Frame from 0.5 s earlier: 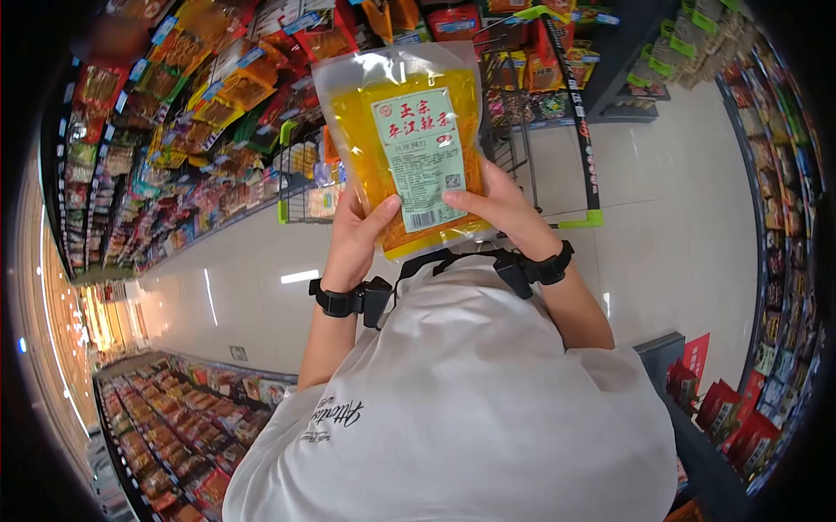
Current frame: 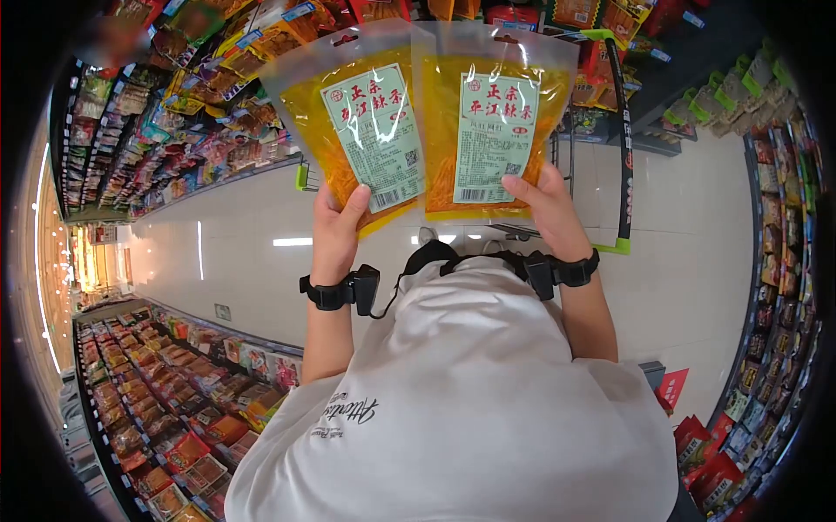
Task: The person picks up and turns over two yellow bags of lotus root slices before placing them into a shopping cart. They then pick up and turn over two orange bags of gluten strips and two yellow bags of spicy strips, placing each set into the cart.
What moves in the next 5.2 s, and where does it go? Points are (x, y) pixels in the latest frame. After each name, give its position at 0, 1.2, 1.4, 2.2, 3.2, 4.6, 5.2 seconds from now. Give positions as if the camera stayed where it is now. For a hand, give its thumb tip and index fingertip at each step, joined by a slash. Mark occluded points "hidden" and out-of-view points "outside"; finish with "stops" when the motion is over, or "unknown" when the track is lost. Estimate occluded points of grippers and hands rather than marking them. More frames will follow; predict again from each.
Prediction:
yellow bag of spicy strips: (494, 124) (313, 108) (294, 106) (287, 134) (251, 128) hidden hidden
yellow bag of spicy strips: (359, 128) hidden hidden (332, 88) (319, 113) (316, 131) (273, 150)
left hand: (361, 186)/(356, 161) (282, 138)/(296, 124) (297, 153)/(288, 130) (262, 159)/(286, 135) (241, 171)/(247, 155) (284, 164)/(288, 134) (262, 184)/(278, 150)
right hand: (506, 180)/(500, 153) (335, 141)/(347, 113) (321, 130)/(353, 86) (290, 141)/(310, 104) (317, 145)/(334, 118) (356, 135)/(350, 129) (276, 199)/(286, 153)

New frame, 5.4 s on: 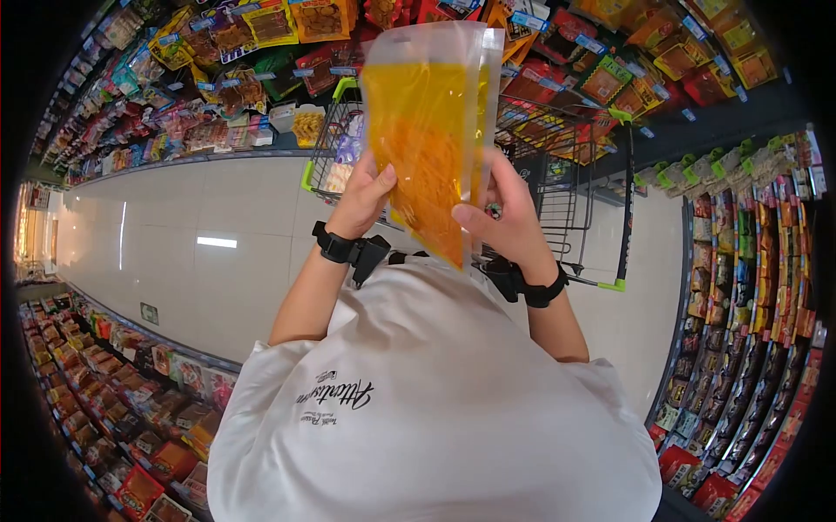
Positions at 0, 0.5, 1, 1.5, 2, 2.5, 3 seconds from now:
yellow bag of spicy strips: hidden (418, 132) (469, 140) (487, 157) (488, 202) (481, 196) (398, 157)
yellow bag of spicy strips: (426, 141) (381, 130) (420, 126) (430, 145) (442, 186) hidden hidden
left hand: (394, 164)/(403, 135) (391, 168)/(413, 154) (425, 175)/(424, 135) (455, 216)/(446, 174) (448, 220)/(454, 201) (409, 173)/(429, 178) (373, 149)/(368, 147)
right hand: (452, 215)/(462, 161) (462, 139)/(442, 121) (465, 165)/(450, 147) (464, 186)/(481, 149) (549, 179)/(575, 139) (530, 187)/(523, 187) (426, 146)/(420, 145)

